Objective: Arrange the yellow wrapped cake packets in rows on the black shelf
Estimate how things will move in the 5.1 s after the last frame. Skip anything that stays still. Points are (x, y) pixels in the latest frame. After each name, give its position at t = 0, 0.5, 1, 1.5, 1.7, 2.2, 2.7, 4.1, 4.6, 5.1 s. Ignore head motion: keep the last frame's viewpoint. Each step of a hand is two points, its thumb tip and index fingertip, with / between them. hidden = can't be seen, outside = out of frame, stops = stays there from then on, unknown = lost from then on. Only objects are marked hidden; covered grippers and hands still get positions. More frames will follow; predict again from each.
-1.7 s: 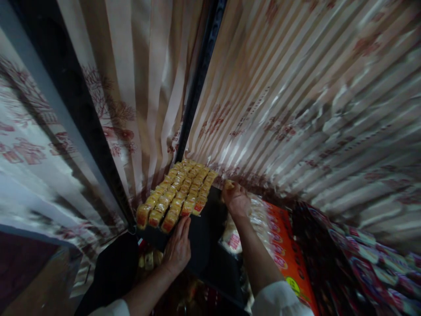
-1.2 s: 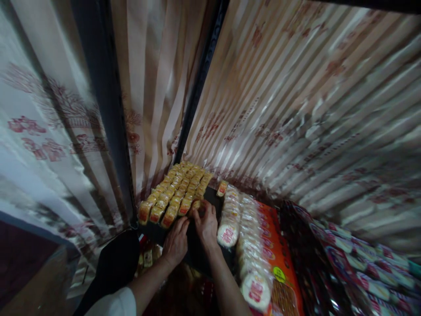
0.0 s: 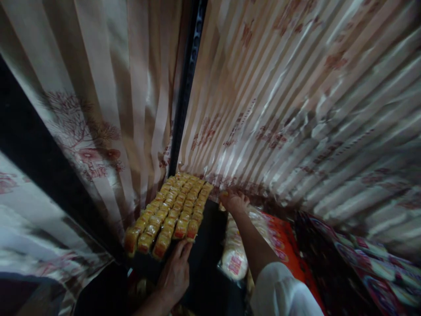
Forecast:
yellow wrapped cake packet: (223, 200) (224, 194) (204, 232) (189, 234) (188, 232) stops
left hand: (182, 263)/(192, 243) (182, 263)/(192, 246) (179, 274)/(191, 266) (170, 289)/(180, 262) (173, 284)/(182, 256) (175, 275)/(178, 249) (171, 270)/(176, 247) (142, 309)/(152, 284) (149, 300)/(155, 290) outside
right hand: (220, 196)/(225, 192) (226, 189)/(230, 188) (207, 231)/(215, 225) (176, 245)/(183, 239) (174, 244)/(181, 238) (173, 259)/(174, 246) (174, 261)/(173, 246) outside/(147, 309) (152, 308)/(150, 295) unknown

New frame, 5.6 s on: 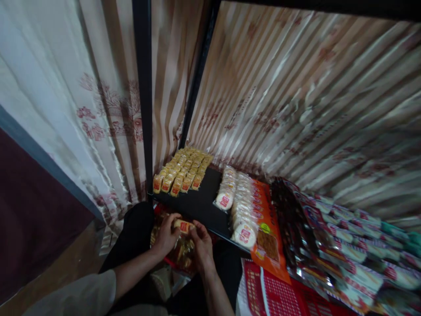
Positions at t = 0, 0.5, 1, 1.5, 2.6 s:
yellow wrapped cake packet: (184, 226) (193, 212) (197, 192) (196, 191) (194, 189)
left hand: (176, 229)/(180, 219) (188, 215)/(189, 208) (191, 209)/(195, 197) (191, 206)/(195, 193) (191, 203)/(196, 191)
right hand: (192, 227)/(193, 223) (199, 211)/(202, 204) (202, 190)/(205, 185) (200, 188)/(202, 182) (202, 189)/(202, 184)

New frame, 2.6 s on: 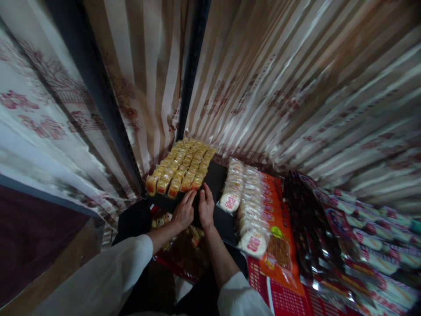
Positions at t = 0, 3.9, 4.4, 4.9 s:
right hand: (203, 190)/(204, 183) (182, 244)/(182, 239) unknown

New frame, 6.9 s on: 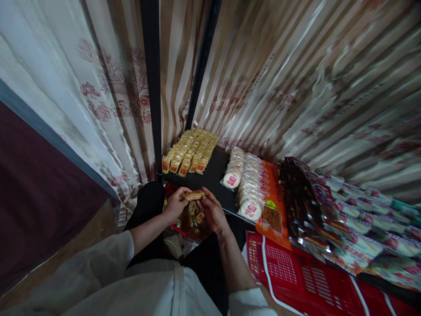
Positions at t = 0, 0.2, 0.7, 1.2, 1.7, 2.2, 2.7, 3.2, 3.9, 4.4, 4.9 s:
yellow wrapped cake packet: (194, 195) (193, 196) (195, 190) (200, 182) (196, 172) (194, 169) stops
left hand: (189, 201)/(191, 193) (187, 203)/(192, 193) (190, 191)/(191, 180) (194, 182)/(198, 174) (190, 187)/(197, 178) (189, 185)/(193, 173) (190, 183)/(195, 172) (192, 182)/(194, 171) (190, 190)/(195, 187) (195, 205)/(195, 203) (194, 206)/(194, 202)
right hand: (203, 197)/(203, 189) (203, 193)/(204, 189) (199, 194)/(202, 187) (199, 186)/(201, 179) (197, 175)/(198, 173) (194, 172)/(197, 169) (195, 172)/(197, 171) (197, 175)/(196, 170) (198, 193)/(194, 190) (194, 208)/(193, 206) (194, 206)/(192, 203)

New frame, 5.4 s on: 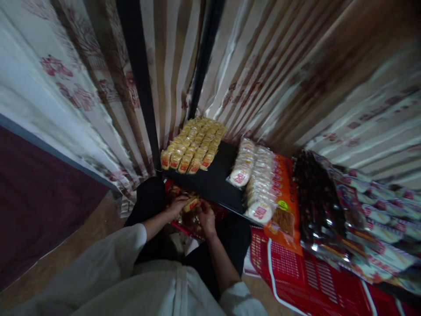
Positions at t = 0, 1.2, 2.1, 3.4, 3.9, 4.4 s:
yellow wrapped cake packet: (191, 205) (212, 170) (206, 166) (204, 168) stops
left hand: (186, 205)/(190, 201) (197, 182)/(200, 178) (200, 180)/(205, 171) (182, 211)/(184, 212) unknown
right hand: (198, 205)/(198, 200) (213, 172)/(216, 167) (208, 170)/(212, 165) (190, 209)/(189, 205) (182, 207)/(183, 208) (193, 205)/(190, 206)

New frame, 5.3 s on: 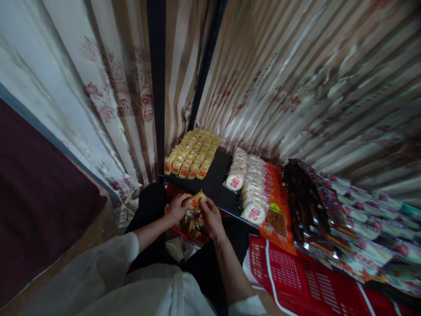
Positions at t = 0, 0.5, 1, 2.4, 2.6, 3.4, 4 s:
yellow wrapped cake packet: (197, 200) (205, 187) (202, 177) stops
left hand: (190, 201)/(193, 198) (190, 193)/(194, 188) (194, 189)/(200, 183) (194, 190)/(200, 182) (193, 195)/(201, 188) (180, 204)/(184, 198) unknown
right hand: (202, 199)/(199, 199) (204, 190)/(204, 189) (203, 178)/(205, 177) (204, 178)/(208, 174) (207, 182)/(210, 177) unknown

